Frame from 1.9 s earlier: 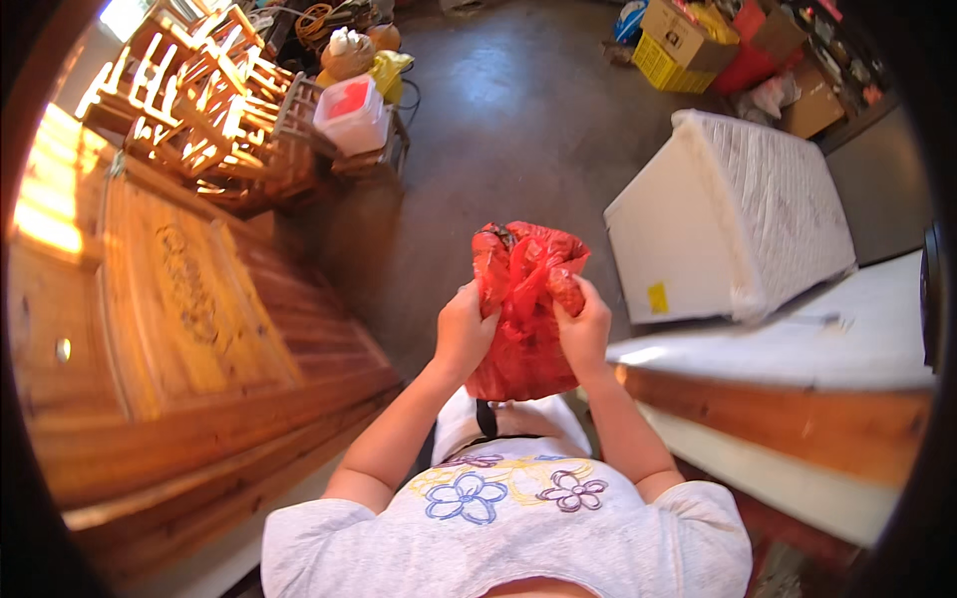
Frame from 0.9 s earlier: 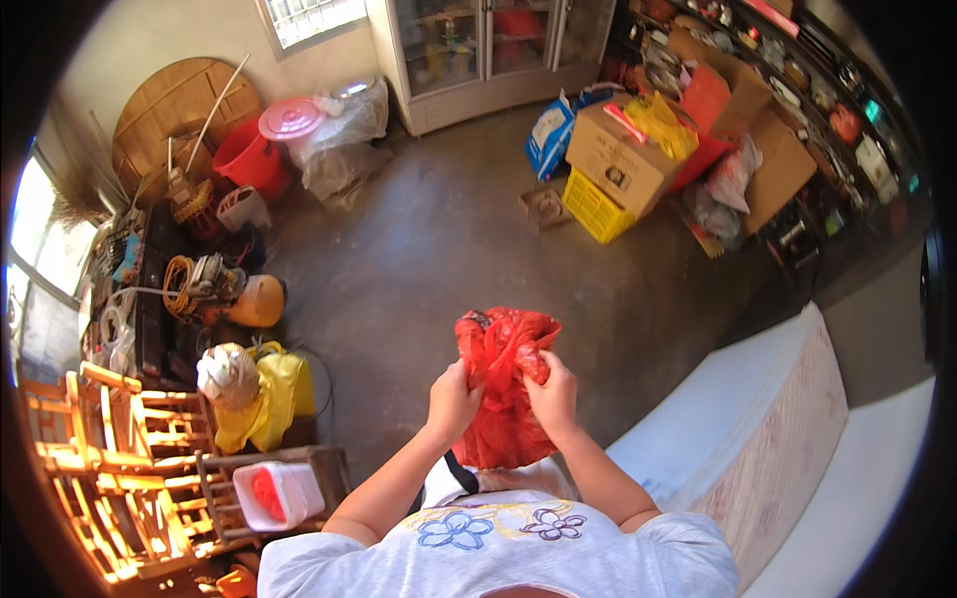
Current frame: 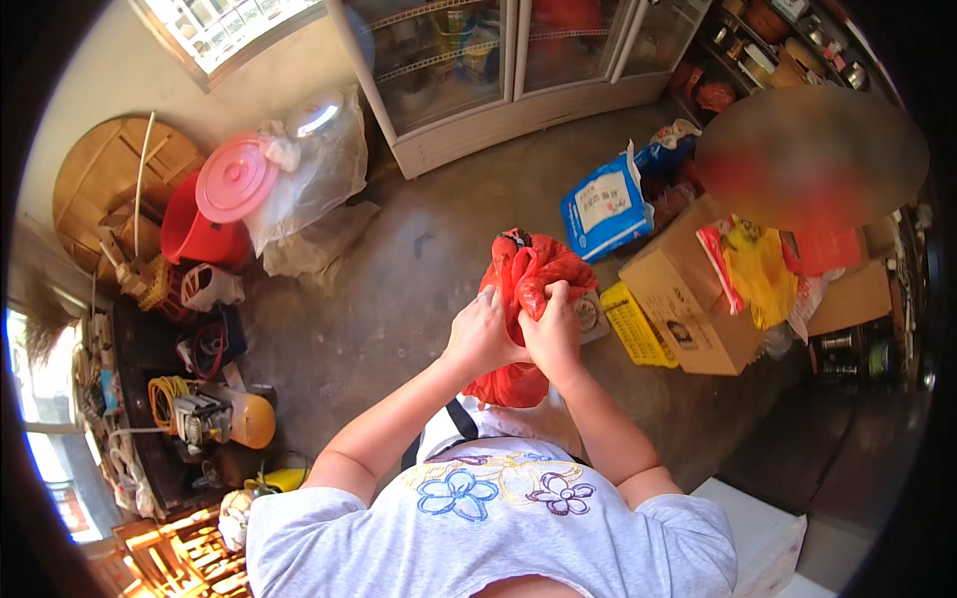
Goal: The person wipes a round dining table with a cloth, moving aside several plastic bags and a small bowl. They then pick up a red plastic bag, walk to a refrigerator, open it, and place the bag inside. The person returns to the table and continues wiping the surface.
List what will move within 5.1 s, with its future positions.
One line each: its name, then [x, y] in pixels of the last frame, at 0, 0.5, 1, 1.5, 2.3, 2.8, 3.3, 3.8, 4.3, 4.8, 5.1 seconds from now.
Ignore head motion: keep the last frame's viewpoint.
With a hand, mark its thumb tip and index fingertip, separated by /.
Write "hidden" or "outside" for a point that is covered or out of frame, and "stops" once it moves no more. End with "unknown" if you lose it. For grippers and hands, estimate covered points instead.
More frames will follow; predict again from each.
red plastic bag with loose handles: [523, 299] [519, 38] outside outside [571, 8] [574, 33] [553, 52] [554, 53] [548, 50] [558, 36] [558, 36]
glass refrigerator door: [573, 42] [573, 42] [573, 42] [597, 6] [633, 56] [633, 56] [633, 56] [633, 56] [633, 56] [633, 56] [685, 23]
left hand: [539, 354]/[508, 292] [525, 148]/[517, 126] [518, 56]/[513, 53] [514, 55]/[508, 55] [564, 67]/[566, 61] [567, 70]/[572, 63] [529, 75]/[531, 62] [544, 86]/[541, 64] [543, 82]/[538, 70] [637, 97]/[645, 81] [729, 65]/[741, 54]
right hand: [519, 310]/[544, 292] [528, 136]/[545, 124] [529, 47]/[541, 47] outside [580, 92]/[561, 89] [574, 79]/[563, 77] [558, 85]/[559, 85] [554, 69]/[563, 60] [543, 64]/[549, 58] [617, 153]/[626, 155] [718, 95]/[726, 97]

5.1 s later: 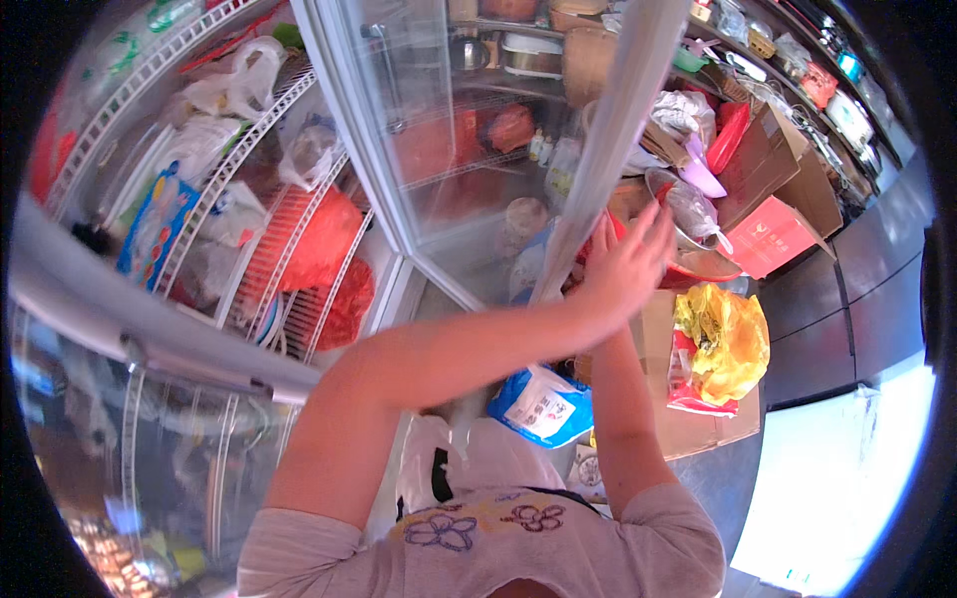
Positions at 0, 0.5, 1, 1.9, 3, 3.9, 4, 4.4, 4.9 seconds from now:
glass refrigerator door: [486, 149] [410, 153] [265, 205] [312, 321] hidden hidden hidden hidden hidden
left hand: [655, 265]/[667, 226] [475, 289]/[483, 255] [281, 334]/[273, 308] [507, 584]/[528, 557] outside unknown
right hand: [617, 263]/[623, 247] [483, 298]/[482, 281] [300, 332]/[304, 321] outside outside unknown

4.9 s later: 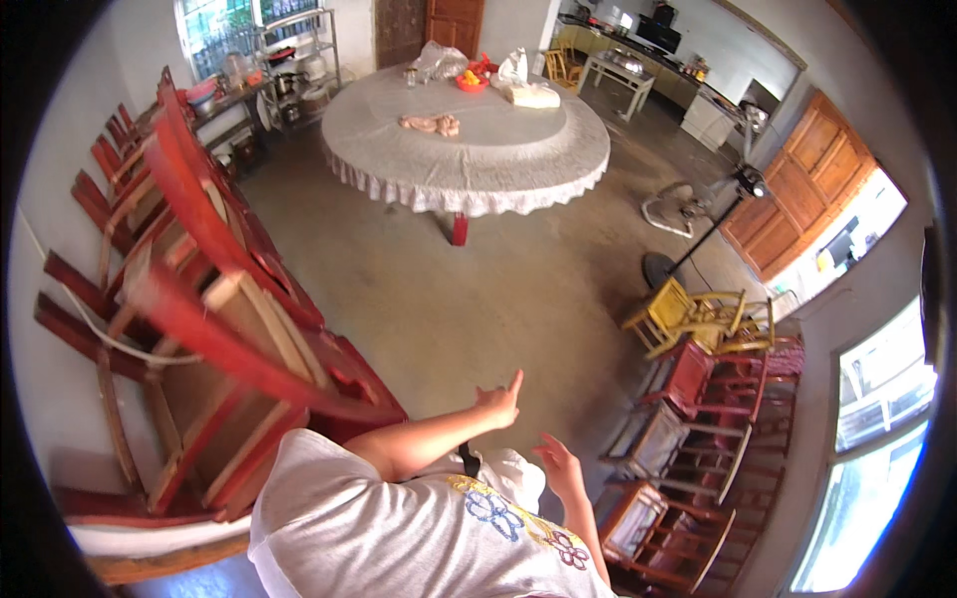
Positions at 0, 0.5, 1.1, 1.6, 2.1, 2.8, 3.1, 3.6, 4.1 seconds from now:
beige cloth: [429, 124] [429, 124] [429, 124] [430, 130] [449, 91] [447, 104] [436, 133] [415, 100] [387, 114]
left hand: [516, 412]/[515, 370] [456, 317]/[446, 291] [403, 184]/[408, 166] [427, 154]/[432, 146] [440, 103]/[448, 98] [439, 118]/[446, 114] [424, 139]/[426, 141] [408, 108]/[416, 104] [380, 116]/[384, 116]
right hand: [543, 453]/[542, 435] [529, 283]/[526, 258] [440, 174]/[439, 163] [442, 156]/[444, 144] [457, 105]/[457, 96] [459, 122]/[461, 109] [437, 159]/[445, 150] [420, 118]/[429, 112] [383, 127]/[387, 122]

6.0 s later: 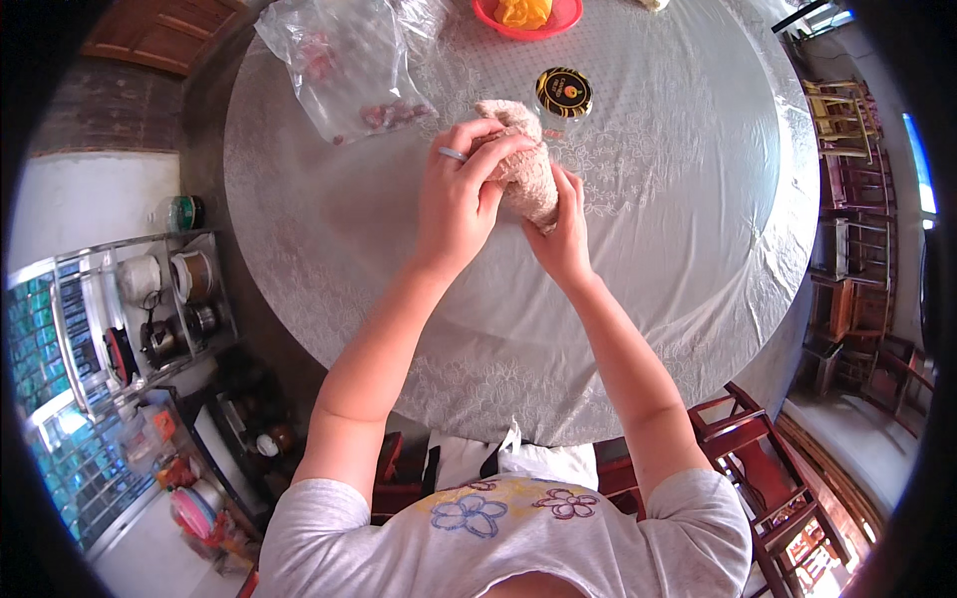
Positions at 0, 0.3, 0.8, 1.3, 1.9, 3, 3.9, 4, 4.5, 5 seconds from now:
beige cloth: [520, 161] [544, 195] [503, 277] [430, 271] [388, 216] [388, 216] [388, 216] [388, 216] [388, 216] [402, 219]
flat clear plastic bag: [347, 67] [347, 67] [347, 67] [347, 67] [371, 76] [649, 57] stops
large knotted translucent bag: [419, 18] [419, 18] [419, 18] [419, 18] [419, 18] [419, 18] [363, 98] [407, 155] [608, 262] [596, 256]
left hand: [483, 177]/[522, 142] [520, 222]/[537, 192] [454, 283]/[487, 271] [393, 285]/[410, 273] [364, 114]/[345, 93] [285, 31]/[248, 38] [274, 130]/[281, 92] [305, 183]/[312, 136] [524, 230]/[543, 177] [363, 218]/[388, 220]
right hand: [529, 211]/[547, 159] [585, 241]/[570, 199] [541, 301]/[522, 274] [454, 314]/[441, 297] [411, 78]/[445, 46] [487, 82]/[509, 51] [428, 173]/[495, 152] [488, 262]/[547, 241] [644, 363]/[655, 353] [441, 262]/[427, 234]

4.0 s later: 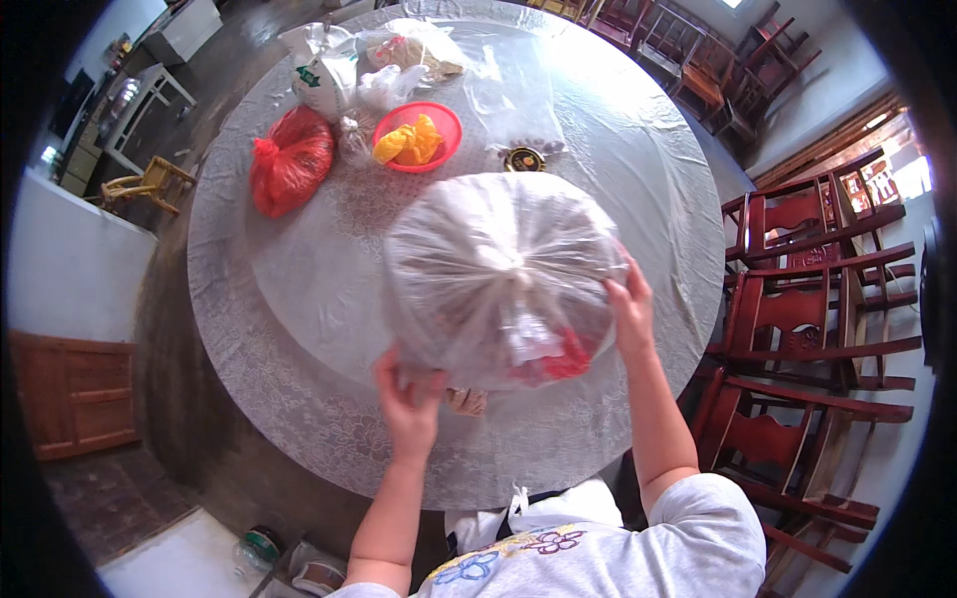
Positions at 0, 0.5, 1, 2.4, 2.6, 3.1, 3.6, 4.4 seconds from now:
beige cloth: [470, 399] [470, 399] [515, 335] [380, 412] [347, 358] [319, 310] [334, 227] [284, 295]
large knotted translucent bag: [504, 280] [622, 228] stops
left hand: [440, 376]/[398, 347] [577, 262]/[551, 226] [468, 375]/[489, 356] [361, 424]/[379, 414] [326, 361]/[348, 346] [304, 335]/[319, 328] [327, 256]/[342, 241] [289, 145]/[283, 130]
right hand: [607, 282]/[613, 242] [688, 251]/[683, 242] [549, 339]/[526, 332] [443, 432]/[424, 415] [426, 370]/[403, 344] [356, 364]/[340, 341] [373, 278]/[370, 244] [287, 212]/[333, 198]

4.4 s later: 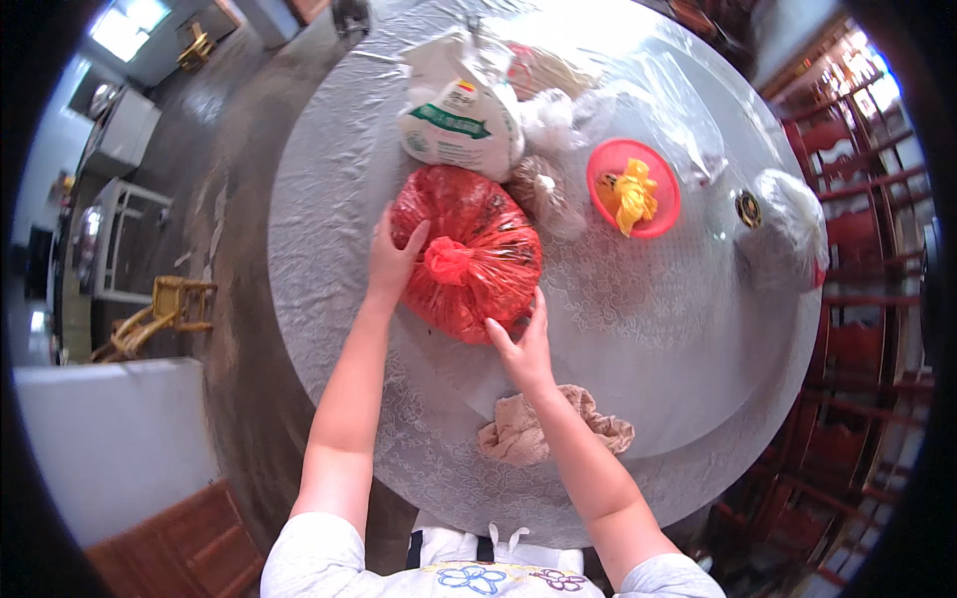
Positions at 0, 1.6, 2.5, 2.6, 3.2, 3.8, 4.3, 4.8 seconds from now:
beige cloth: [550, 425] [590, 366] [460, 256] [443, 317] [432, 483] [439, 373] [366, 247] [327, 163]
knotted red plastic bag: [465, 254] [691, 336] stops
left hand: [419, 226]/[383, 205] [559, 386]/[585, 362] [441, 267]/[459, 255] [424, 329]/[441, 319] [399, 485]/[428, 482] [410, 372]/[431, 368] [349, 255]/[367, 248] [322, 166]/[336, 154]
right hand: [487, 323]/[540, 284] [613, 388]/[611, 370] [481, 313]/[478, 279] [458, 375]/[450, 349] [454, 515]/[440, 501] [456, 417]/[449, 394] [389, 292]/[391, 267] [359, 214]/[351, 181]

